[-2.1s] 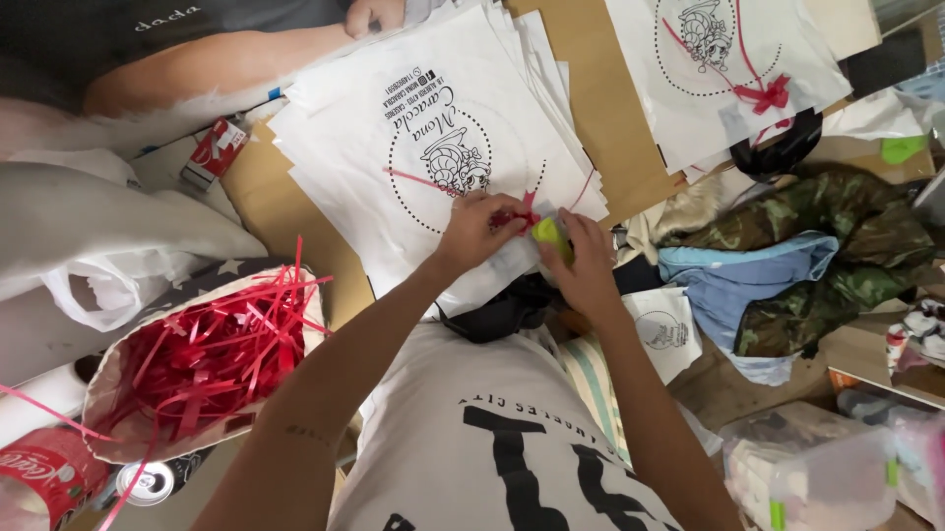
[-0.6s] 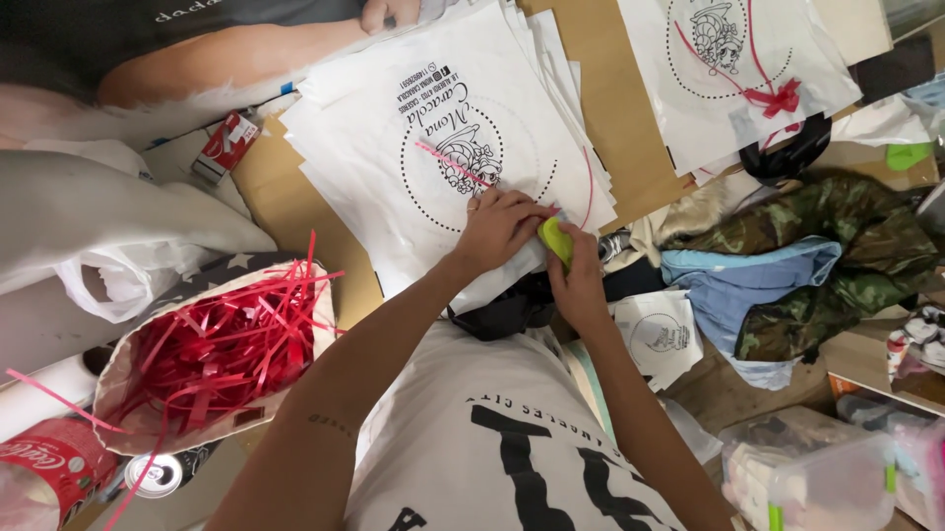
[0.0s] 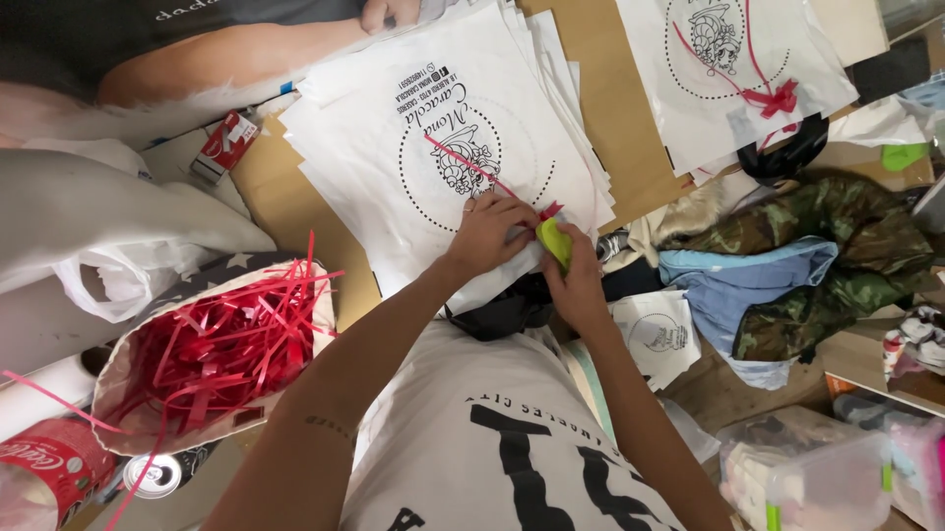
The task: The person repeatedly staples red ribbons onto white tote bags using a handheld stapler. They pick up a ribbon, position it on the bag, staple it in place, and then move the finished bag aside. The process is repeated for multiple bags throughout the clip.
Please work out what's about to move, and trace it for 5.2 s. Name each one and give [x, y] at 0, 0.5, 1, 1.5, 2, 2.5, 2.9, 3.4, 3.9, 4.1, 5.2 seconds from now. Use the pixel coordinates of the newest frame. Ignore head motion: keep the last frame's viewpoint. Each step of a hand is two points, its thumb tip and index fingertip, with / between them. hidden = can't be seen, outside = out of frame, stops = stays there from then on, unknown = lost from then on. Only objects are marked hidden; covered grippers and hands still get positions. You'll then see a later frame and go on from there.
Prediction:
lime green stapler: [555, 242] [558, 256] [557, 261] [559, 259] [557, 250] [554, 250] [555, 248] [555, 223] stops
left hand: [530, 236]/[535, 226] [529, 239]/[532, 225] [529, 242]/[535, 228] [531, 238]/[541, 226] [533, 243]/[541, 220] [535, 252]/[547, 224] [531, 252]/[544, 222] [534, 232]/[539, 201] [535, 230]/[540, 204] [537, 222]/[541, 202] [536, 230]/[534, 211]
right hand: [547, 252]/[563, 220] [573, 224]/[564, 211] [548, 203]/[545, 194] [536, 189]/[535, 181] [549, 261]/[562, 225] [552, 263]/[543, 231] [552, 259]/[548, 227] [558, 235]/[544, 207] [554, 237]/[545, 209] [555, 237]/[547, 209] [546, 237]/[548, 212]

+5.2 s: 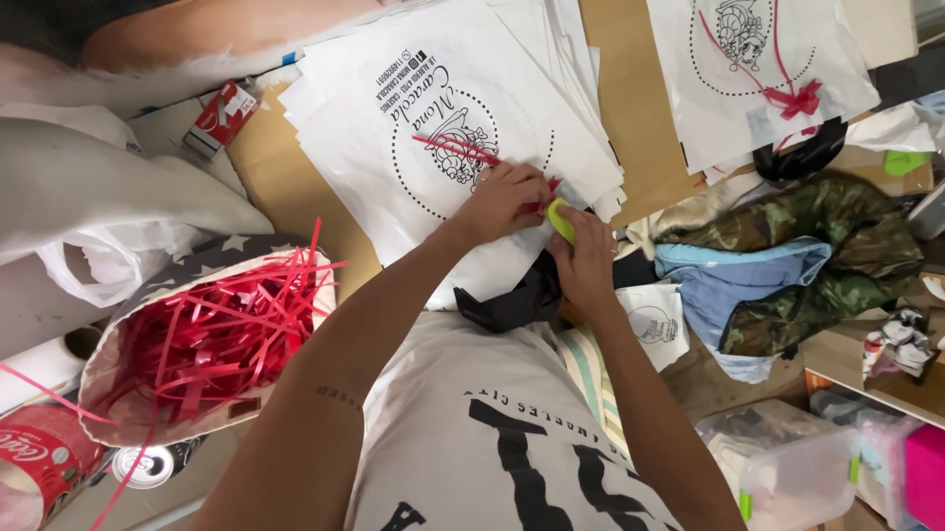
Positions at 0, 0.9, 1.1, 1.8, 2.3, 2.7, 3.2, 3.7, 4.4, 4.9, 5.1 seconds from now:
lime green stapler: [563, 223] [562, 219] [560, 221] [550, 222] [541, 222] [553, 233] [664, 234] [652, 102] [671, 108] stops
red ribbon bow: [543, 196] [546, 201] [545, 201] [538, 207] [529, 216] [543, 209] [539, 210] [542, 209] [590, 214] [793, 122] [776, 94]
white printed tote bag: [461, 145] [461, 142] [461, 142] [462, 144] [463, 144] [458, 144] [447, 145] [448, 148] [515, 177] [726, 31] outside
left hand: [543, 223]/[542, 203] [542, 225]/[556, 202] [542, 228]/[560, 204] [537, 231]/[551, 211] [533, 233]/[550, 206] [530, 239]/[550, 195] [526, 234]/[527, 219] [551, 247]/[538, 237] [695, 272]/[669, 254] [884, 219]/[882, 215] [823, 183]/[825, 174]
right hand: [555, 232]/[559, 207] [563, 206]/[565, 205] [563, 207]/[565, 206] [554, 207]/[559, 218] [546, 209]/[561, 214] [528, 235]/[561, 216] [661, 216]/[681, 211] [633, 109]/[659, 83] [614, 212]/[593, 232] [790, 72]/[766, 70] [877, 71]/[866, 66]

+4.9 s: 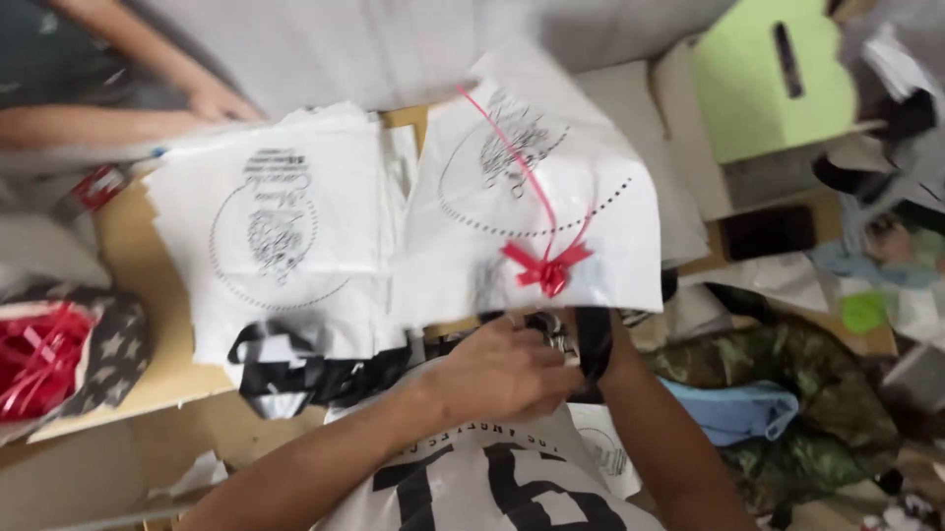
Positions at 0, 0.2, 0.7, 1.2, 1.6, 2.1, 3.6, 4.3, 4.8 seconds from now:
red ribbon bow: [549, 273] [567, 244] [572, 272] stops
white printed tote bag: [524, 184] [549, 155] [551, 189] [568, 201] stops
left hand: [564, 383]/[563, 378] [583, 335]/[586, 326] [594, 336]/[611, 310] [445, 326]/[452, 320] [416, 330]/[422, 323] [413, 342]/[421, 339] unknown
right hand: [598, 225]/[582, 220] [698, 235]/[692, 229] [749, 252]/[759, 245] [770, 249]/[773, 261] [768, 249]/[776, 261] [767, 247]/[774, 261] [792, 264]/[790, 275] unknown

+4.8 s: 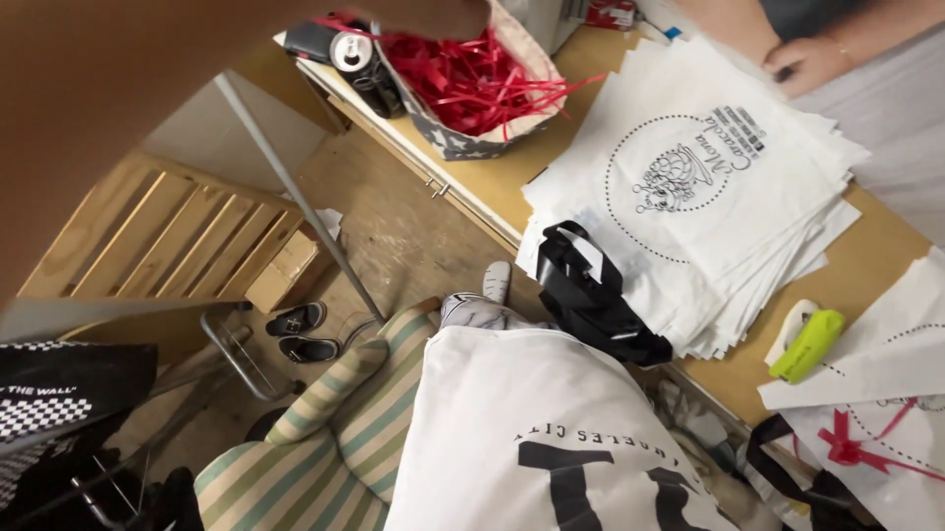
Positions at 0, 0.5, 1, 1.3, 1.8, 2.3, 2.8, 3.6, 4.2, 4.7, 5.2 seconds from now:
red ribbon bow: hidden hidden hidden hidden hidden outside [580, 37] [650, 243] [817, 285] [717, 278] [708, 326]

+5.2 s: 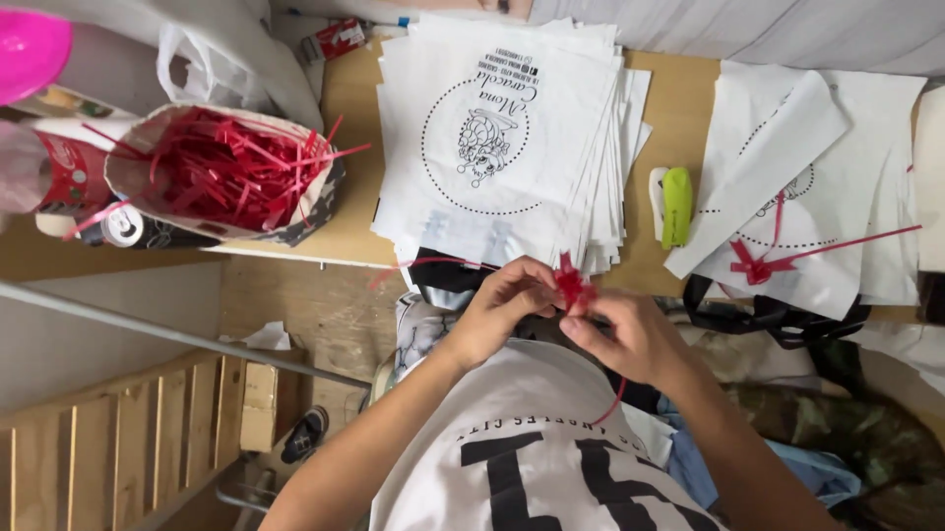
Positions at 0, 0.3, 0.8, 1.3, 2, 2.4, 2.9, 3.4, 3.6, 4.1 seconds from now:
lime green stapler: [672, 207] [672, 207] [672, 207] [672, 207] [672, 207] [672, 207] [672, 207] [673, 192] [685, 199] [542, 278]
red ribbon bow: [573, 289] [532, 282] [388, 242] [486, 298] [486, 295] [485, 290] [462, 212] [465, 174] stops
left hand: [555, 292]/[559, 285] [528, 289]/[532, 280] [398, 235]/[409, 245] [497, 294]/[498, 293] [492, 309]/[491, 299] [458, 305]/[466, 294] [444, 271]/[446, 267] [454, 214]/[454, 198] [459, 253]/[466, 231] [478, 251]/[480, 243]
right hand: [565, 323]/[573, 329] [543, 272]/[548, 262] [548, 267]/[592, 247] [558, 264]/[531, 268] [538, 286]/[530, 308] [519, 277]/[491, 274] [487, 195]/[490, 183] [649, 192]/[686, 158] [674, 208]/[709, 199] [539, 286]/[563, 269]

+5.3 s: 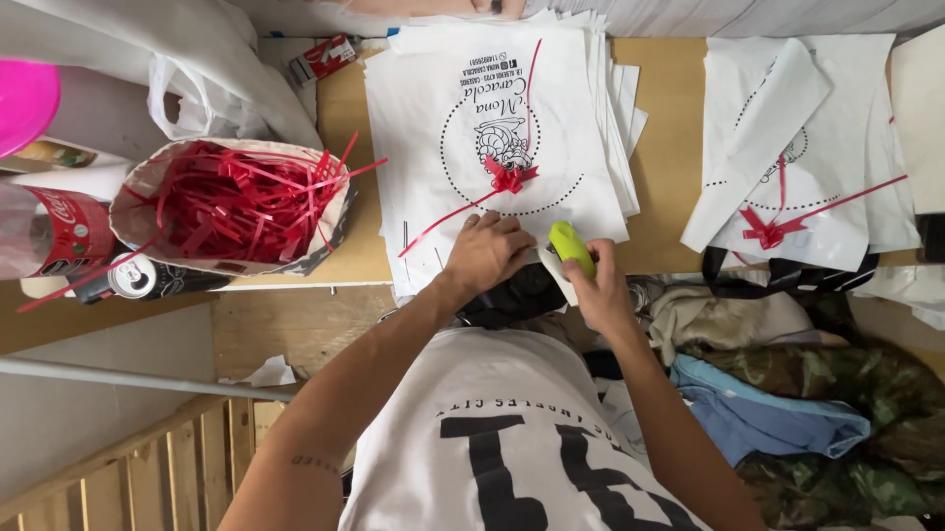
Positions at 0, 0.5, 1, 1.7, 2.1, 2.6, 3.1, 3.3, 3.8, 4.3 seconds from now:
lime green stapler: [570, 255] [568, 257] [560, 258] [542, 229] [542, 230] [526, 232] stops
red ribbon bow: [508, 177] [518, 176] [530, 202] [501, 181] [509, 179] [503, 176] [499, 182] [498, 180] [505, 187] [509, 188]
left hand: [529, 254]/[529, 247] [520, 214]/[526, 190] [528, 221]/[528, 211] [513, 221]/[529, 200] [511, 227]/[534, 195] [509, 224]/[499, 211] [501, 226]/[514, 213] [497, 219]/[517, 216] [497, 215]/[503, 222] [499, 219]/[517, 224]
right hand: [567, 263]/[585, 256] [564, 263]/[583, 255] [554, 269]/[573, 252] [546, 247]/[552, 215] [535, 236]/[553, 209] [522, 236]/[530, 212] [525, 236]/[533, 213] stops

